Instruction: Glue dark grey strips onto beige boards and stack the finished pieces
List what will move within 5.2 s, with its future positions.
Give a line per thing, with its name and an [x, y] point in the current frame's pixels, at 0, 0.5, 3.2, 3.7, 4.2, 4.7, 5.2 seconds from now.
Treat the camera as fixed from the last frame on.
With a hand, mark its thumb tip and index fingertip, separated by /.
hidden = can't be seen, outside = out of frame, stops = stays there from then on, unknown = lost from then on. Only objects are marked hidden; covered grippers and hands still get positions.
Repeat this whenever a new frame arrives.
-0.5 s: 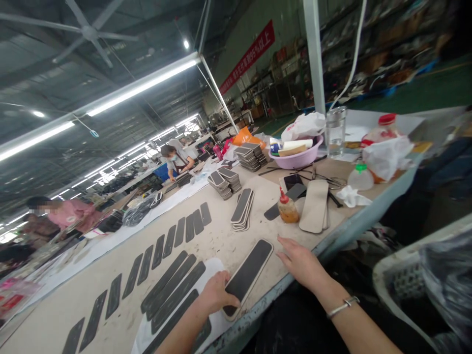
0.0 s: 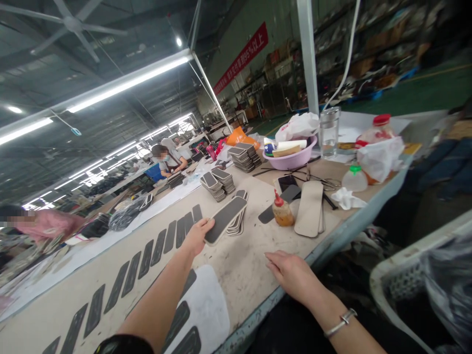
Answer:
beige board with dark grey strip glued on: [225, 218] [237, 208] [235, 211] stops
beige board: [308, 207] [310, 206] hidden [255, 283] [249, 283] stops
left hand: [217, 220]/[216, 224] [232, 217]/[229, 215] unknown
right hand: [272, 262]/[264, 256] [304, 238]/[304, 221] unknown

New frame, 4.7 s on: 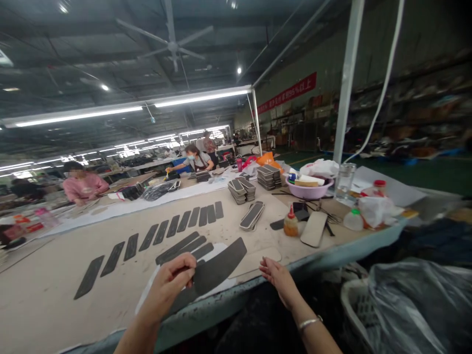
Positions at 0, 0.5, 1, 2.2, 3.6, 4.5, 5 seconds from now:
dark grey strip: [220, 266] [234, 277] [242, 262] [252, 263] stops
left hand: [192, 271]/[193, 276] [209, 273]/[208, 278] [223, 258]/[220, 263] [223, 266]/[225, 271] [227, 276]/[229, 270] [227, 275]/[232, 277] [226, 278]/[233, 276]
right hand: [267, 259]/[261, 261] [266, 263]/[262, 266] [273, 254]/[269, 257] [276, 250]/[279, 254] [277, 252]/[280, 252] [280, 255]/[279, 251] [280, 254]/[278, 255]

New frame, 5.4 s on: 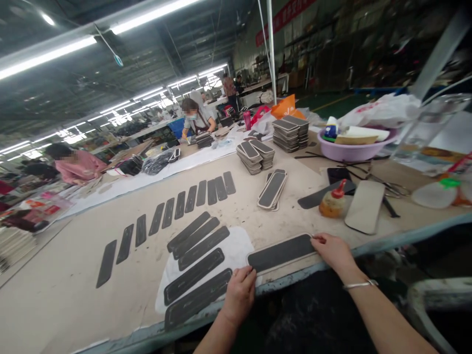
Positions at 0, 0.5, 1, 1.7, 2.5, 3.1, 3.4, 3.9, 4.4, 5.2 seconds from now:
left hand: [250, 280]/[257, 274] [249, 280]/[257, 273] [249, 281]/[258, 274] [244, 263]/[247, 259] [246, 259]/[248, 258] [244, 259]/[246, 256] [244, 259]/[246, 257] [244, 258]/[246, 255] [245, 259]/[246, 255] [246, 257]/[243, 251]
right hand: [313, 242]/[312, 241] [314, 242]/[311, 241] [313, 241]/[311, 241] [313, 241]/[312, 241] [308, 236]/[312, 240] [307, 236]/[311, 239] [308, 235]/[312, 239] [263, 258]/[261, 236] [299, 253]/[294, 233] [308, 241]/[307, 231]

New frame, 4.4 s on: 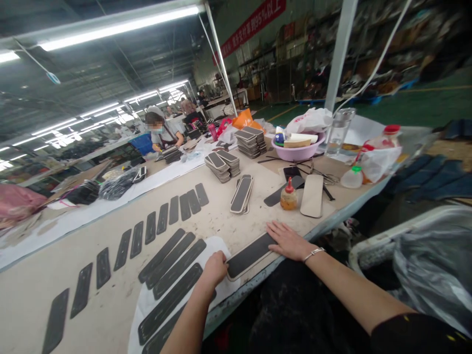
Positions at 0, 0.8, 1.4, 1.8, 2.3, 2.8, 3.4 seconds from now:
left hand: [225, 266]/[225, 262] [222, 263]/[219, 258] [229, 276]/[230, 270] [226, 280]/[224, 273] [240, 276]/[241, 276] stops
right hand: [269, 247]/[264, 230] [274, 234]/[274, 225] [274, 216]/[272, 218] [268, 222]/[266, 223] [266, 221]/[268, 217] [245, 257]/[242, 236] [255, 236]/[254, 221]

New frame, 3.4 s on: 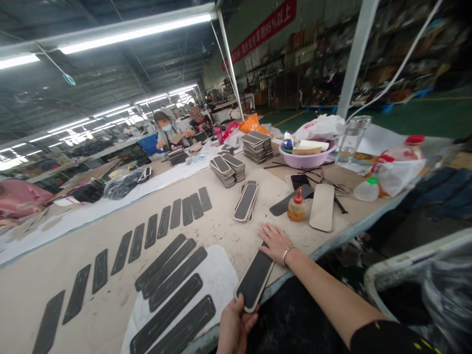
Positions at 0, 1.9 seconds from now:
beige board: [256, 277] [263, 252]
dark grey strip: [256, 277] [254, 245]
left hand: [245, 293]/[246, 293] [235, 252]/[236, 251]
right hand: [260, 248]/[258, 231] [276, 241]/[276, 233]

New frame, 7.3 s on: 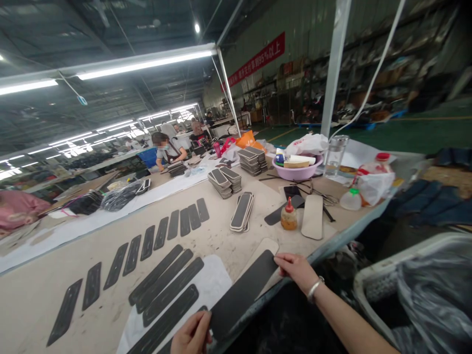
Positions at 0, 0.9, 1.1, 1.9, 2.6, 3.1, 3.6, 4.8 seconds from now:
dark grey strip: [243, 294] [255, 273] stops
left hand: [213, 308]/[216, 317] [231, 289]/[231, 301] [231, 289]/[231, 301] [234, 308]/[239, 301] stops
right hand: [273, 257]/[272, 261] [271, 241]/[276, 242] [272, 241]/[276, 242] [273, 243]/[276, 244] [272, 241]/[277, 243] [273, 243]/[277, 243] [272, 242]/[277, 243] [273, 239]/[276, 240]

